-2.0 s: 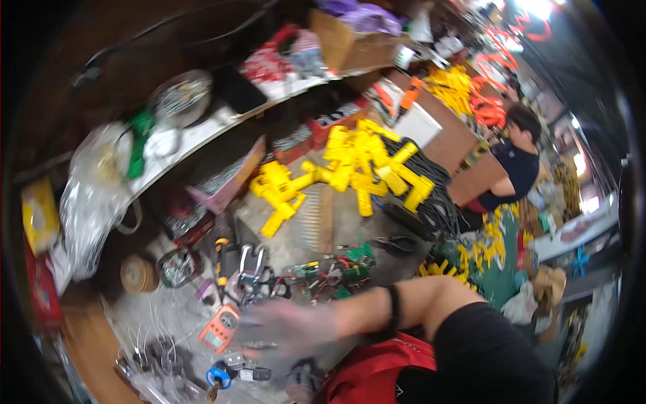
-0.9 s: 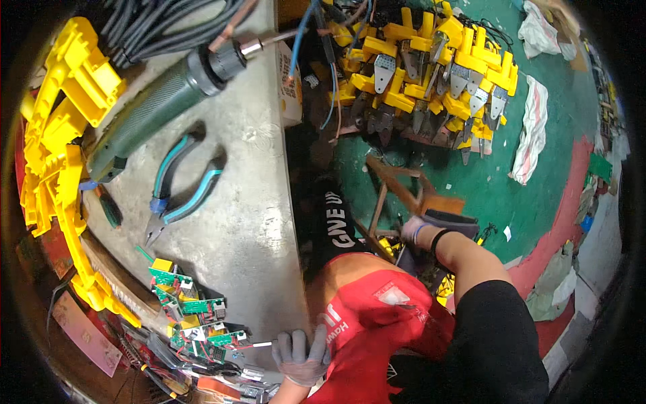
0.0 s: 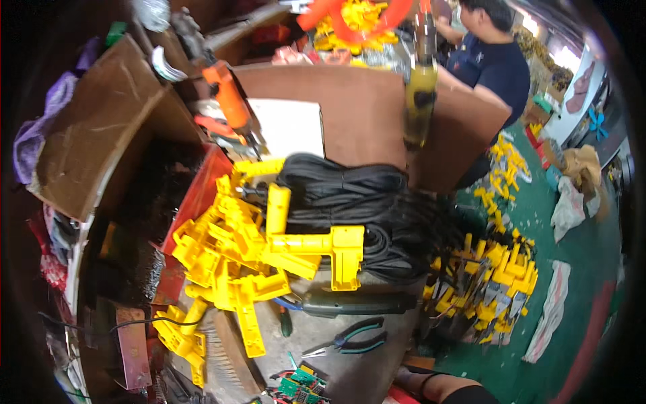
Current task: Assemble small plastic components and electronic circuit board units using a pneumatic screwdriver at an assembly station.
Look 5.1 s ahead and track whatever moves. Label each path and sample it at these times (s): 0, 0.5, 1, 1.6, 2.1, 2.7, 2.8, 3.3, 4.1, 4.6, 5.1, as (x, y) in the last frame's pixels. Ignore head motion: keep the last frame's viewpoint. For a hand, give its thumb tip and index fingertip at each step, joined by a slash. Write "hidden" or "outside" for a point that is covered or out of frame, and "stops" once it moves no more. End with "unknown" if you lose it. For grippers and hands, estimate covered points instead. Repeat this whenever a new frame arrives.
orange coiled air hose: (355, 18) (355, 18) (247, 51) (291, 165) (275, 184) (320, 190) (324, 156) (263, 79) (128, 291) (230, 145) (327, 98)
olive-yellow pneumatic screwdriver: (420, 101) (420, 101) (420, 101) hidden hidden hidden hidden hidden outside outside outside
left hand: (340, 392)/(337, 380) outside (73, 208)/(73, 115) unknown
right hand: (381, 380)/(377, 375) (484, 141)/(482, 135) unknown

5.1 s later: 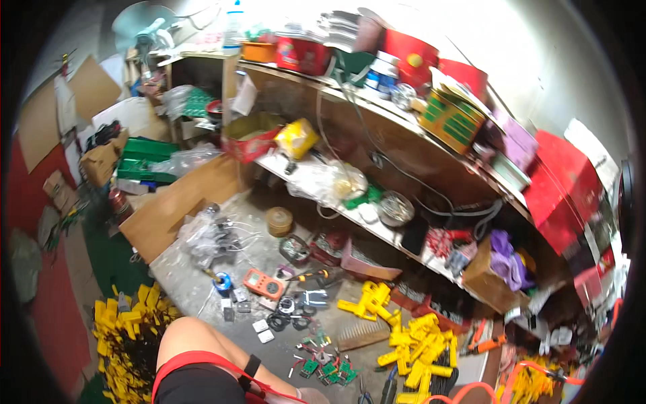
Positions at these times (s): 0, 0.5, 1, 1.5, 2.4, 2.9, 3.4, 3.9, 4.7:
orange coiled air hose: (485, 389) (463, 385) outside (515, 391) (529, 316) hidden hidden hidden (531, 339)
olive-yellow pneumatic screwdriver: outside outside outside outside (258, 359) (254, 337) hidden hidden (236, 327)
white oil bottle with blue nozzle: (233, 30) (233, 30) (233, 30) (233, 30) (233, 30) (233, 30) (233, 30) (220, 16) (300, 369)
small blue bottle cap: (237, 3) (237, 3) (237, 3) (237, 3) (237, 3) (237, 3) (237, 3) outside (335, 372)
left hand: outside/(353, 400) outside outside outside (251, 366)/(257, 350) (245, 334)/(255, 325) (208, 102)/(206, 93) (236, 27)/(217, 19) (271, 380)/(297, 353)
right hand: outside/(331, 379) (346, 391)/(353, 382) outside outside (480, 355)/(482, 351) (374, 275)/(372, 259) (280, 195)/(274, 180) (362, 270)/(365, 259) (327, 382)/(339, 386)

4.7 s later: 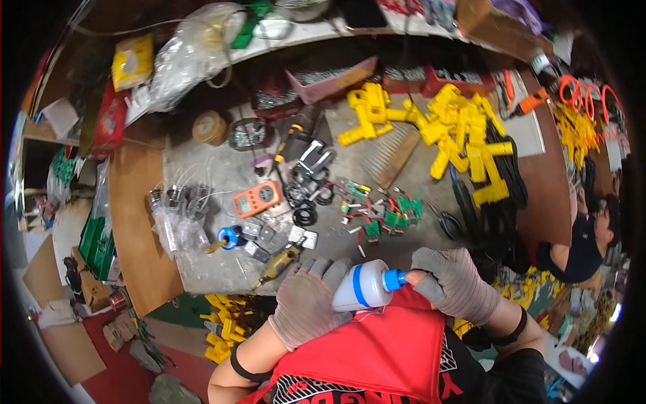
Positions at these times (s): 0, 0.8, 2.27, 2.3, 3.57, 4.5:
olive-yellow pneumatic screwdriver: (278, 265) (278, 265) (316, 277) (316, 277) (272, 258) (126, 187)
white oil bottle with blue nozzle: (365, 285) (371, 270) (387, 237) (387, 236) (385, 214) (384, 182)
left hand: (350, 312)/(347, 265) (390, 288)/(372, 253) (318, 278)/(302, 266) (318, 278)/(302, 265) (283, 268)/(259, 248) (134, 187)/(115, 187)
right hand: (405, 287)/(420, 277) (426, 226)/(431, 204) (405, 255)/(378, 223) (406, 254)/(379, 222) (370, 266)/(363, 226) (353, 209)/(345, 180)

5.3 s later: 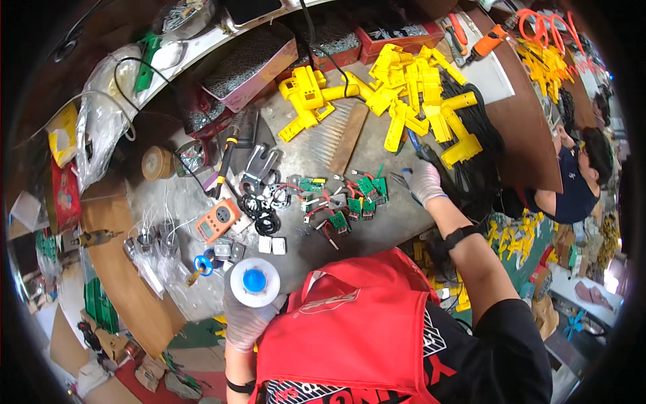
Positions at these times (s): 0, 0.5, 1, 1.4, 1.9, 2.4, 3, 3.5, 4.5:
orange coiled air hose: (545, 30) (545, 30) (545, 30) (545, 30) (545, 30) (545, 30) (545, 30) (545, 30) (526, 259)
white oil bottle with blue nozzle: (254, 283) (266, 264) (202, 260) hidden hidden hidden hidden hidden hidden
small blue bottle cap: hidden (307, 237) (220, 233) hidden hidden hidden hidden hidden hidden
orange pneumatic screwdriver: (488, 42) (488, 42) (488, 42) (488, 42) (488, 42) (488, 42) (488, 42) (507, 35) (377, 316)
left hand: (281, 298)/(256, 270) (279, 286)/(237, 250) (214, 275)/(176, 240) unknown
right hand: (405, 169)/(412, 166) (317, 245)/(305, 231) (213, 245)/(225, 233) (228, 174)/(234, 153) (292, 225)/(295, 206) (474, 110)/(473, 109) (507, 27)/(505, 22) (532, 42)/(535, 36) (407, 318)/(417, 300)

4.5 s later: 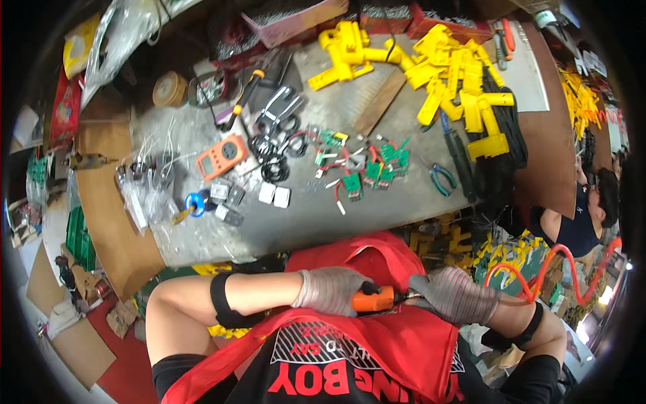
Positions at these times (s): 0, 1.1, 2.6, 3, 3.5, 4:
orange coiled air hose: (540, 275) (493, 283) (478, 158) (518, 139) (441, 262) (405, 273)
orange pneumatic screwdriver: (372, 299) (341, 281) (346, 204) (359, 212) (358, 250) (328, 257)
left hand: (356, 316)/(371, 296) (322, 305)/(342, 284) (343, 232)/(341, 197) (353, 227)/(359, 191) (352, 262)/(354, 239) (327, 272)/(324, 251)
right hand: (406, 308)/(418, 291) (369, 292)/(385, 277) (381, 262)/(384, 241) unknown

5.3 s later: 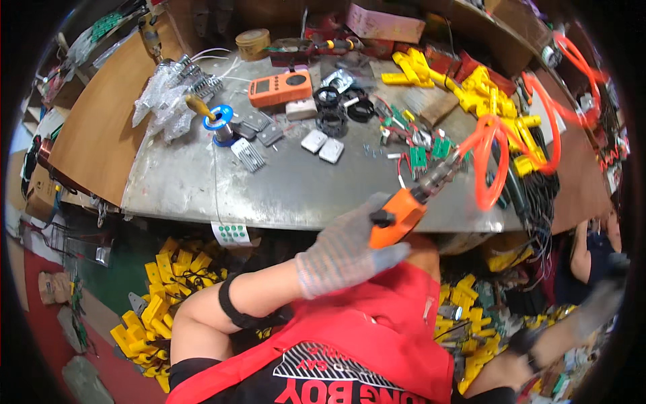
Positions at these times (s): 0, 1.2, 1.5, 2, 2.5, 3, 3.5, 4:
orange coiled air hose: (515, 143) (560, 119) (559, 118) hidden hidden hidden hidden hidden
orange pneumatic screwdriver: (396, 218) (527, 187) (523, 186) (531, 194) (531, 199) (530, 200) (533, 198) (535, 202)
green circuit board with yellow capacitor and red wires: (418, 160) (405, 171) (392, 164) (381, 204) (428, 180) stops
left hand: (404, 250)/(395, 207) (419, 200)/(409, 142) (421, 181)/(388, 152) (379, 218)/(383, 177) (384, 144)/(405, 127) (348, 186)/(363, 158) (409, 190)/(419, 179) (443, 235)/(443, 228)
right hand: (598, 267)/(595, 255) (507, 183)/(516, 170) (500, 179)/(511, 168) (516, 185)/(519, 174) (515, 188)/(520, 178) (516, 188)/(521, 178) (517, 185)/(520, 178) (519, 191)/(521, 180)

